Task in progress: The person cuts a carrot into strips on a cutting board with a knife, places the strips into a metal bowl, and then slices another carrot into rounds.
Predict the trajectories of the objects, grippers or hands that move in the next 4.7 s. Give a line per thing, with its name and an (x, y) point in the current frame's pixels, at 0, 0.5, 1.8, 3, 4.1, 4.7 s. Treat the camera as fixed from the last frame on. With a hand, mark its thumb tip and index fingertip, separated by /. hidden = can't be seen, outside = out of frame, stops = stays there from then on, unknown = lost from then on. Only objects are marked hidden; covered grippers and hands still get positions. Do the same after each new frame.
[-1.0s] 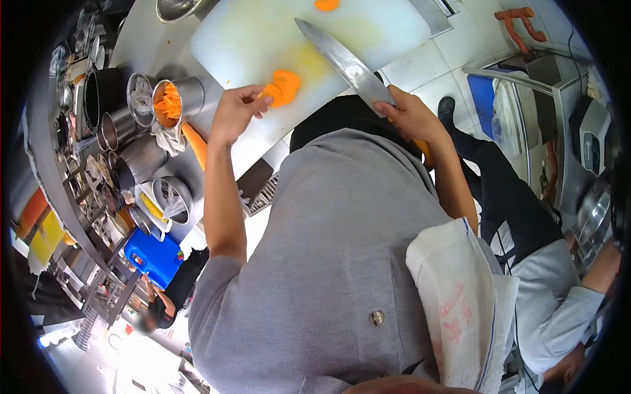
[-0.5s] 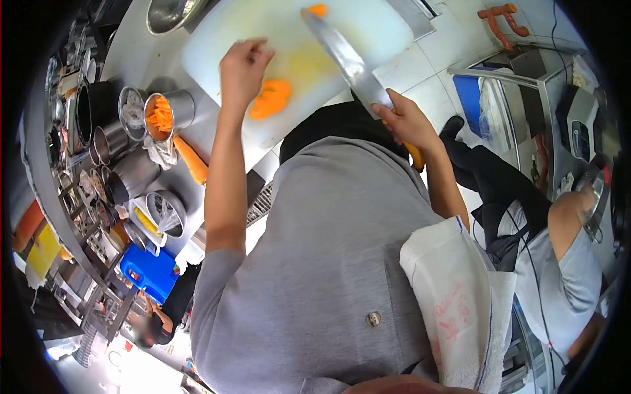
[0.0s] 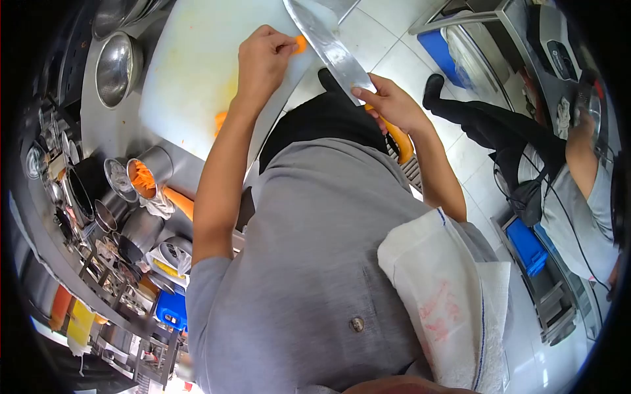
chef's knife with yellow handle: (348, 73) (349, 75) (313, 71) (358, 56) (360, 70) (361, 77)
small carrot chunk: (299, 44) (297, 44) (297, 43) (245, 35) (245, 35) (300, 44)
left hand: (294, 45)/(295, 39) (289, 47)/(292, 43) (285, 49)/(290, 44) (210, 149)/(208, 145) (275, 43)/(277, 35) (291, 46)/(291, 40)
right hand: (354, 91)/(355, 96) (354, 93)/(360, 99) (318, 86)/(330, 93) (364, 78)/(366, 78) (368, 90)/(369, 92) (372, 101)/(374, 103)

